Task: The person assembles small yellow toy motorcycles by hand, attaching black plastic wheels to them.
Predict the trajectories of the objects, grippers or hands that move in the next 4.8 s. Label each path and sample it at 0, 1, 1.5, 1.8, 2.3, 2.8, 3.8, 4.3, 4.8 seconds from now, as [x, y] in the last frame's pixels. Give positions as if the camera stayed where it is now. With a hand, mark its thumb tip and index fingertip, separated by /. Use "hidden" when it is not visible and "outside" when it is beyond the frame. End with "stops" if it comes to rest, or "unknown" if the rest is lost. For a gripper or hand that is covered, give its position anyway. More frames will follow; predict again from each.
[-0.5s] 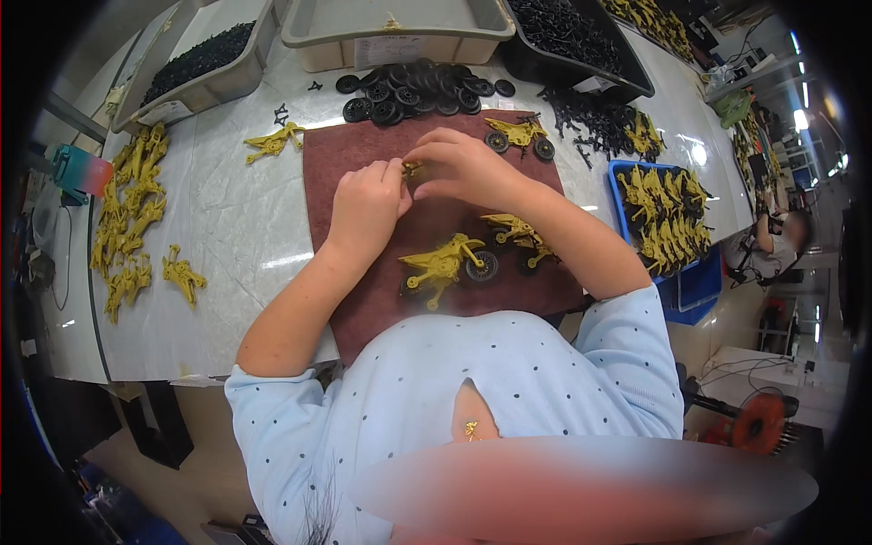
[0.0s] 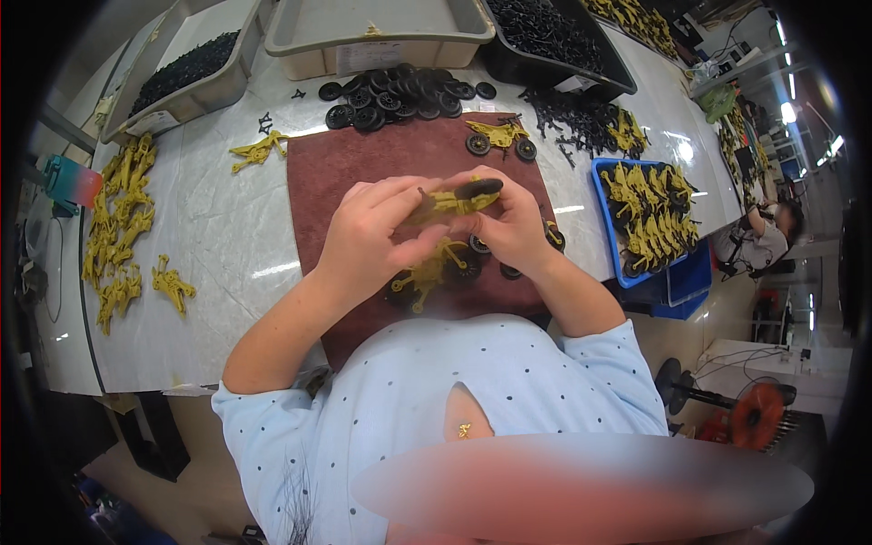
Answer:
yellow toy motorcycle with black wheels: [454, 200] [480, 263] [477, 237] [491, 249] [484, 241] [487, 237] [462, 222] [459, 224] [469, 215]
yellow motorcycle body half shell: [258, 151] [258, 151] [258, 151] [258, 151] [258, 151] [258, 151] [258, 151] [264, 149] [336, 134]
left hand: [431, 224]/[434, 193] [447, 276]/[457, 245] [449, 266]/[450, 216] [452, 275]/[456, 236] [446, 264]/[441, 231] [444, 253]/[455, 224] [433, 231]/[431, 206] [253, 168]/[253, 144] [315, 165]/[318, 130]
right hand: [449, 227]/[447, 182] [464, 282]/[480, 242] [478, 265]/[475, 216] [499, 270]/[489, 223] [492, 283]/[484, 217] [481, 246]/[500, 205] [479, 219]/[475, 192] [477, 209]/[492, 180] [541, 131]/[537, 121]

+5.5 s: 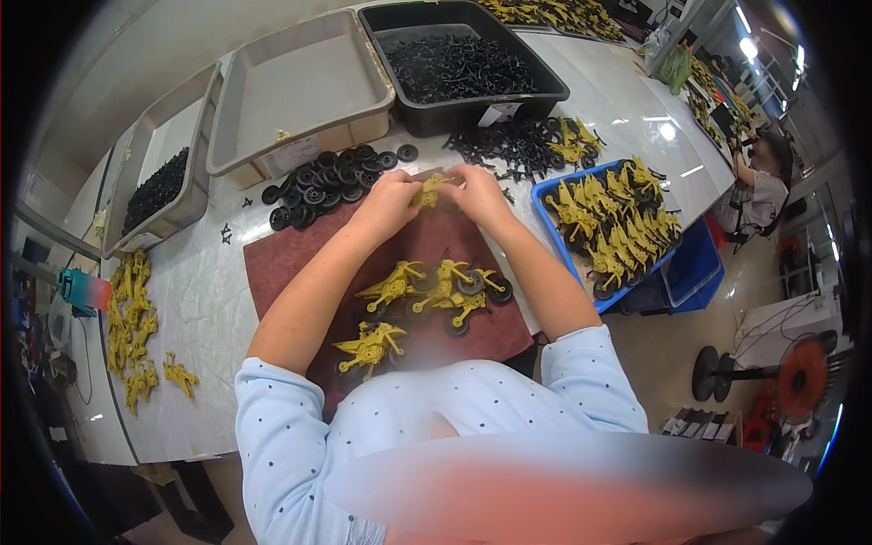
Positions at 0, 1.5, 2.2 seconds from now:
yellow toy motorcycle with black wheels: [441, 187] [432, 230] [442, 272]
yellow motorcycle body half shell: [429, 189] [419, 225] [418, 261]
left hand: [416, 208]/[422, 187] [412, 252]/[414, 222] [424, 291]/[427, 261]
right hand: [438, 190]/[450, 178] [431, 243]/[425, 211] [430, 300]/[433, 248]

